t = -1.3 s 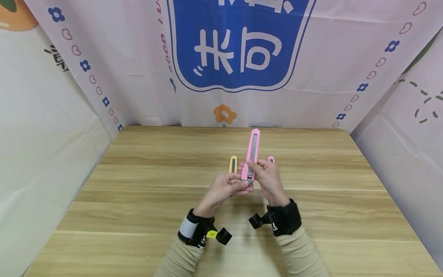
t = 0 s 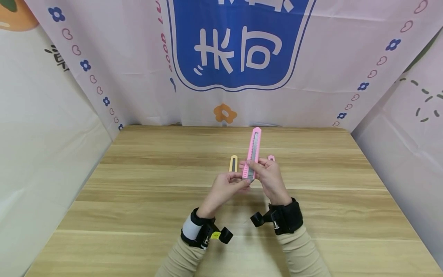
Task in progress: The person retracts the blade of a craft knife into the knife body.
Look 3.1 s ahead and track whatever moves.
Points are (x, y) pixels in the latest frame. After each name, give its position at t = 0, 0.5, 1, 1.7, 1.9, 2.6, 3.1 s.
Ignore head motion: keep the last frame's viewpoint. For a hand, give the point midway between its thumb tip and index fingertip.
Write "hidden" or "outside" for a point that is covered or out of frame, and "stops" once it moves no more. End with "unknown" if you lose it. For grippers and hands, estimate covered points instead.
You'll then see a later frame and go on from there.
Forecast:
pink craft knife: (253, 155) (250, 156) (246, 157) (240, 156) (220, 153) (192, 169) (192, 171)
left hand: (243, 179) (242, 173) (238, 174) (232, 172) (213, 170) (185, 185) (185, 186)
right hand: (241, 159) (238, 160) (234, 162) (239, 159) (248, 155) (260, 152) (264, 151)

